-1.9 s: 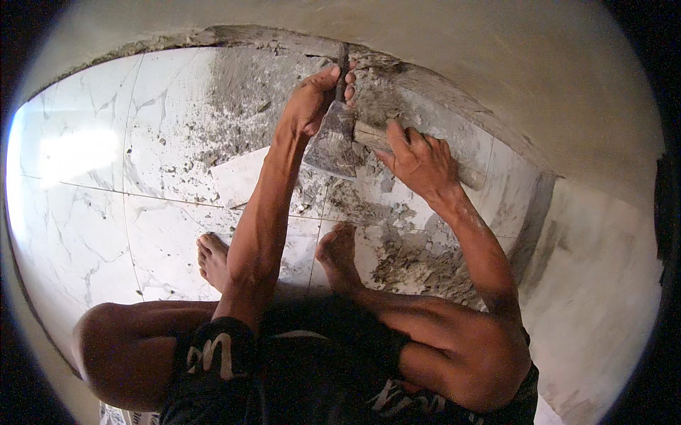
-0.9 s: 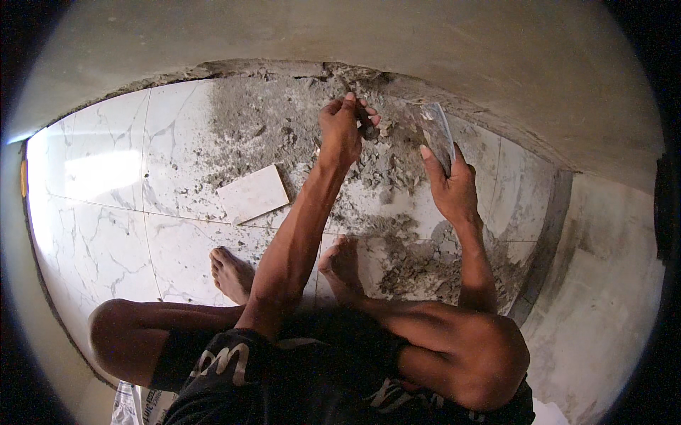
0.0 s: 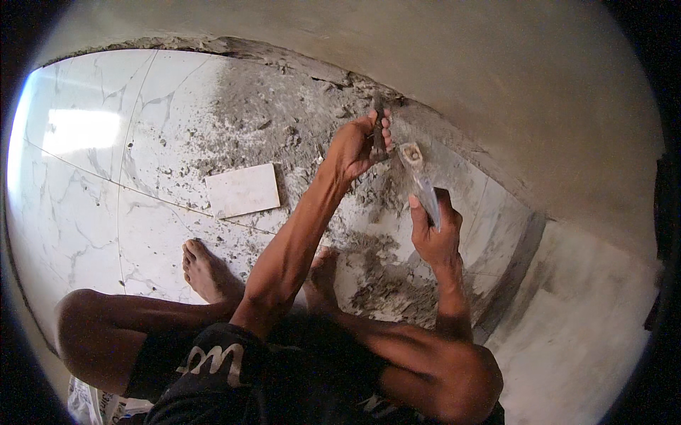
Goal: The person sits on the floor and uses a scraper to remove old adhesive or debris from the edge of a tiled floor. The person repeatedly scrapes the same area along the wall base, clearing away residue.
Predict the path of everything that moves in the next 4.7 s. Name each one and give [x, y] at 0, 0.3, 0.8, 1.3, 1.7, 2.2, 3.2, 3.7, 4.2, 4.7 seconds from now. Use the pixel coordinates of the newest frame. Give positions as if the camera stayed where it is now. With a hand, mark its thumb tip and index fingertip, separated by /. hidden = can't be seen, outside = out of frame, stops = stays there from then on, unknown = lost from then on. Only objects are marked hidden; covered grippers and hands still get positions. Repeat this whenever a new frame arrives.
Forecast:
hatchet with wooden handle: [424, 189] [392, 195] [385, 177] [372, 241] [382, 230] [390, 186] [390, 201] [402, 198] [399, 193] [400, 170]
right hand: [413, 203]/[423, 195] [403, 208]/[418, 189] [398, 192]/[414, 185] [393, 211]/[405, 206] [392, 211]/[409, 193] [401, 199]/[418, 186] [399, 203]/[415, 192] [407, 203]/[422, 187] [405, 194]/[420, 179] [413, 187]/[422, 179]

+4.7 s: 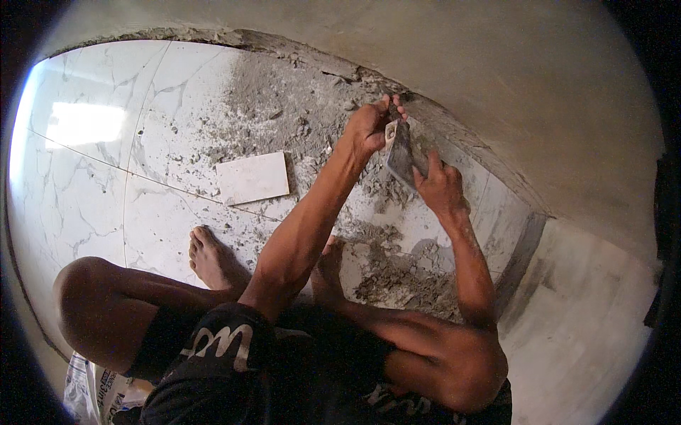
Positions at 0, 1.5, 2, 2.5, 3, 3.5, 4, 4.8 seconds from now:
dark metal chisel: [393, 110] [383, 117] [372, 108] [381, 110] [379, 104] [382, 107] stops
hatchet with wooden handle: [405, 159] [424, 171] [365, 208] [386, 231] [389, 153] [390, 221] [395, 151] [397, 150]
left hand: [382, 95]/[393, 96] [379, 102]/[392, 103] [366, 96]/[382, 96] [368, 95]/[381, 96] [372, 96]/[384, 98] [373, 92]/[388, 93] stops
right hand: [418, 176]/[427, 168] [419, 187]/[432, 178] [396, 200]/[406, 191] [400, 188]/[409, 179] [399, 176]/[417, 169] [395, 196]/[414, 184] [400, 178]/[415, 168] [401, 172]/[416, 157]

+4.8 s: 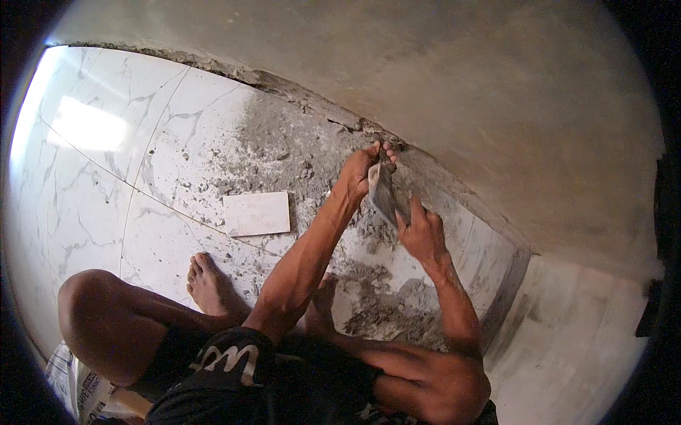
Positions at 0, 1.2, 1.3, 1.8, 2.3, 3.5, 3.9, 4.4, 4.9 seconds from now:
dark metal chisel: [383, 153] [394, 159] [393, 156] [385, 152] [395, 156] [381, 149] [383, 149] [400, 154] [389, 150]
hatchet with wooden handle: [392, 198] [430, 257] [414, 204] [404, 191] [438, 246] [409, 185] [414, 199] [449, 243] [413, 180]
right hand: [394, 217]/[409, 204] [410, 228]/[417, 224] [410, 214]/[421, 215] [405, 209]/[411, 209] [413, 213]/[418, 211] [406, 203]/[408, 200] [404, 210]/[408, 207] [414, 219]/[419, 217] [405, 199]/[408, 197]

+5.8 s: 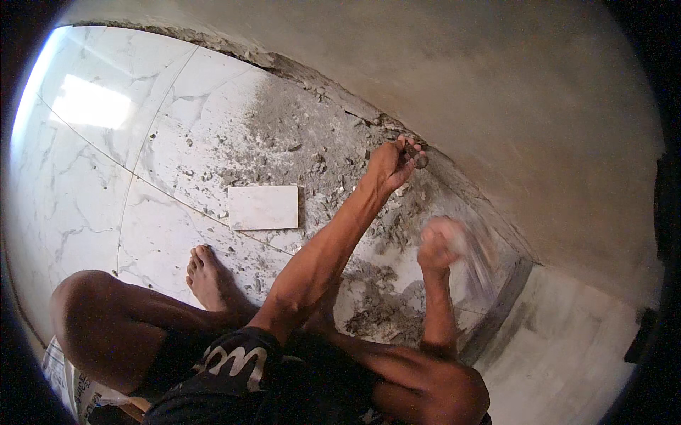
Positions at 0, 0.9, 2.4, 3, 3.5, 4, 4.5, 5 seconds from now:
dark metal chisel: [413, 152] [412, 152] [401, 153] [399, 161] [403, 152] [381, 144] [370, 140] [361, 130]
hatchet with wooden handle: [466, 251] [490, 246] [428, 189] [453, 207] [426, 196] [432, 202] [422, 212] [403, 223]
left hand: [398, 136]/[403, 135] [396, 138]/[404, 138] [391, 141]/[394, 140] [394, 149]/[400, 155] [392, 139]/[400, 140] [372, 158]/[369, 156] [360, 156]/[364, 148] [348, 158]/[358, 136]
right hand: [429, 219]/[430, 213] [434, 213]/[436, 203] [416, 199]/[418, 194] [433, 221]/[432, 225] [414, 207]/[421, 202] [417, 212]/[417, 206] [416, 224]/[416, 230] [407, 242]/[422, 236]

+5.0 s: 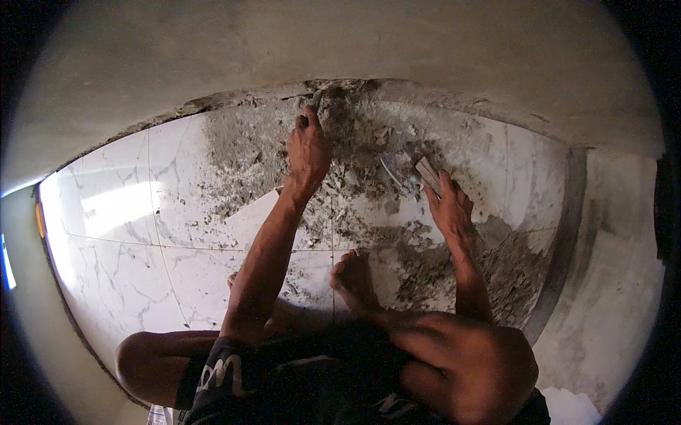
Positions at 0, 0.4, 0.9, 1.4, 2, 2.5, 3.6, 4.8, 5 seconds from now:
dark metal chisel: [315, 104] [326, 117] [358, 115] [339, 118] [341, 114] [341, 112] [338, 122] [362, 100] [357, 100]
hatchet with wooden handle: [417, 170] [424, 177] [433, 160] [362, 187] [377, 219] [364, 180] [363, 191] [419, 134] [400, 125]
left hand: [318, 136]/[316, 110] [327, 134]/[331, 134] [347, 107]/[355, 109] [333, 105]/[343, 110] [327, 100]/[337, 99] [329, 102]/[338, 99] [330, 110]/[343, 112] [344, 95]/[350, 92] [344, 96]/[349, 94]
right hand: [428, 189]/[445, 175] [435, 196]/[448, 181] [427, 185]/[432, 178] [386, 203]/[397, 182] [382, 199]/[395, 182] [374, 192]/[389, 180] [370, 197]/[387, 179] [399, 154]/[408, 139] [393, 146]/[401, 146]

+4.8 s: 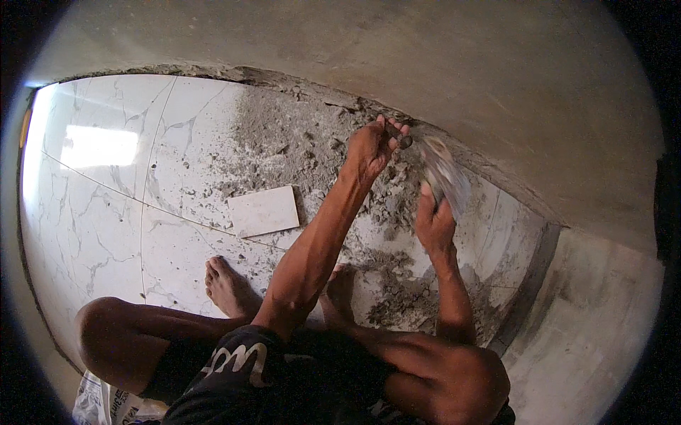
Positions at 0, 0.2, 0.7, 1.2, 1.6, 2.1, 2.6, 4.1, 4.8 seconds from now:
dark metal chisel: [394, 132] [389, 130] [399, 141] [388, 130] [386, 129] [391, 140] [374, 149] [390, 149] [394, 152]
hatchet with wooden handle: [441, 178] [422, 165] [455, 175] [418, 166] [425, 159] [435, 173] [432, 184] [376, 249] [393, 230]
left hand: [380, 122]/[386, 121] [378, 123]/[384, 122] [381, 125]/[390, 127] [380, 121]/[392, 122] [370, 121]/[381, 122] [378, 126]/[384, 128] [370, 141]/[376, 145] [387, 134]/[401, 137] [390, 135]/[403, 138]
right hand: [420, 190]/[427, 180] [412, 182]/[416, 183] [432, 184]/[430, 178] [416, 185]/[418, 181] [417, 179]/[418, 173] [420, 184]/[420, 181] [418, 200]/[416, 198] [412, 235]/[417, 234] [402, 242]/[424, 221]

